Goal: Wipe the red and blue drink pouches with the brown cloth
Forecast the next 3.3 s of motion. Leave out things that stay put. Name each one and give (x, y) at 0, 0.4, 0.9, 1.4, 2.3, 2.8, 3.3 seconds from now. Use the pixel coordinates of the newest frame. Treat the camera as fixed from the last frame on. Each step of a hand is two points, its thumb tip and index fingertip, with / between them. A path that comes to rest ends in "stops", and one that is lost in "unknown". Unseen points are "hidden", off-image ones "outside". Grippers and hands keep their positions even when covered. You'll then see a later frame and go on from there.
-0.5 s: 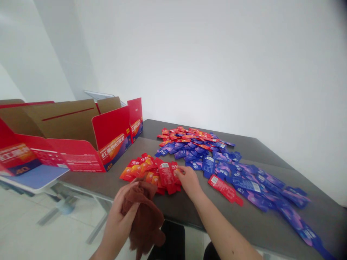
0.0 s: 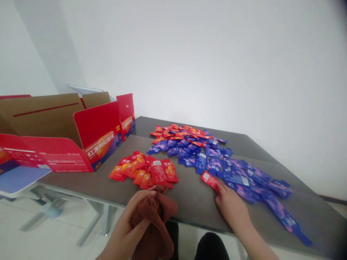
brown cloth: (156, 222) (186, 228) (190, 230) (197, 246) (187, 222) (172, 234) (187, 226)
red drink pouch: (211, 182) (210, 194) (216, 207) (226, 231) (221, 205) (175, 193) (177, 192)
left hand: (150, 212)/(151, 195) (185, 236)/(194, 215) (183, 224)/(198, 201) (191, 233)/(203, 226) (190, 242)/(199, 235) (169, 239)/(172, 243) (197, 245)/(197, 241)
right hand: (221, 194)/(215, 185) (221, 198)/(214, 195) unknown

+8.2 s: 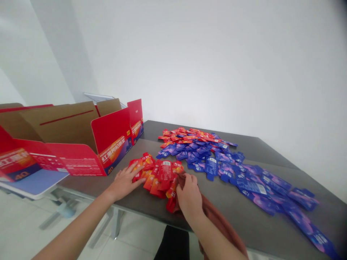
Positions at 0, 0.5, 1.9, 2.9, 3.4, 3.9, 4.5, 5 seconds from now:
brown cloth: (209, 217) (185, 218) (196, 206) (198, 205) (197, 196) (198, 198) (201, 213) (199, 219)
red drink pouch: (173, 194) (161, 183) (167, 183) stops
red drink pouch: hidden hidden hidden hidden hidden (190, 140) (225, 165) (235, 201)
red drink pouch: hidden hidden hidden hidden hidden hidden (209, 167) (229, 207)
bunch of blue drink pouches: (177, 150) (177, 150) (176, 149) (208, 155) (204, 155) stops
left hand: (144, 179)/(143, 167) (136, 169)/(136, 159) (189, 205)/(199, 188) (188, 206)/(199, 189) (187, 210)/(199, 191) (187, 210)/(199, 190) (188, 204)/(199, 189) (192, 204)/(196, 185)
right hand: (181, 183)/(182, 177) (180, 171)/(180, 165) (168, 154)/(168, 149) (206, 151)/(207, 146) (187, 145)/(187, 140) (187, 146)/(187, 142) (234, 175)/(222, 164) (233, 225)/(231, 203)

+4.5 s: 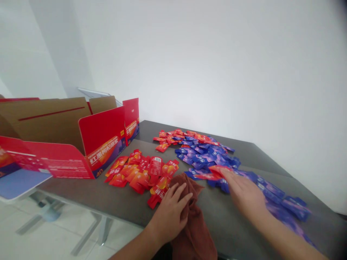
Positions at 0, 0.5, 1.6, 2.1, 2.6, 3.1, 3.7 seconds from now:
brown cloth: (194, 222) (193, 229) (195, 232) (196, 229) (196, 229) (208, 234) (215, 252)
red drink pouch: (221, 171) (231, 210) (241, 238) (189, 234) (152, 223) (162, 234) outside
red drink pouch: (206, 176) (239, 214) stops
left hand: (182, 212)/(193, 196) (185, 211)/(191, 191) (184, 205)/(187, 188) (193, 258)/outside (154, 230)/(163, 219) (171, 253)/(178, 228) outside/(207, 250)
right hand: (230, 183)/(218, 170) (227, 235)/(225, 212) (267, 241)/(246, 232) (230, 235)/(221, 218) (200, 220)/(205, 198) (215, 230)/(209, 223) (242, 227)/(234, 218)

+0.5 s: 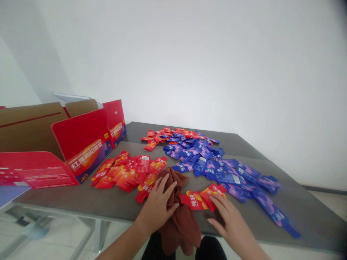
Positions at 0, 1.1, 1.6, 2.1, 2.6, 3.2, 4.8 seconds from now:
brown cloth: (179, 217) (177, 217) (175, 213) (175, 213) (185, 215) (191, 229) (205, 227)
red drink pouch: (213, 195) (217, 215) (168, 218) (136, 214) (146, 222) (160, 251) (146, 175)
left hand: (173, 203)/(177, 184) (168, 196)/(170, 181) (173, 238)/(183, 243) (140, 221)/(149, 212) (155, 238)/(163, 217) outside/(188, 230) (144, 186)/(142, 174)
right hand: (211, 217)/(209, 198) (237, 214)/(223, 210) (209, 215)/(203, 203) (186, 208)/(190, 188) (196, 213)/(192, 208) (219, 207)/(214, 201) (210, 224)/(209, 215)

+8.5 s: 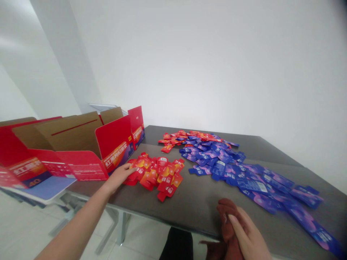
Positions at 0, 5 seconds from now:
brown cloth: (227, 233) (211, 205)
red drink pouch: (167, 148) (181, 152)
left hand: (139, 168)/(136, 171) (188, 159)/(186, 155)

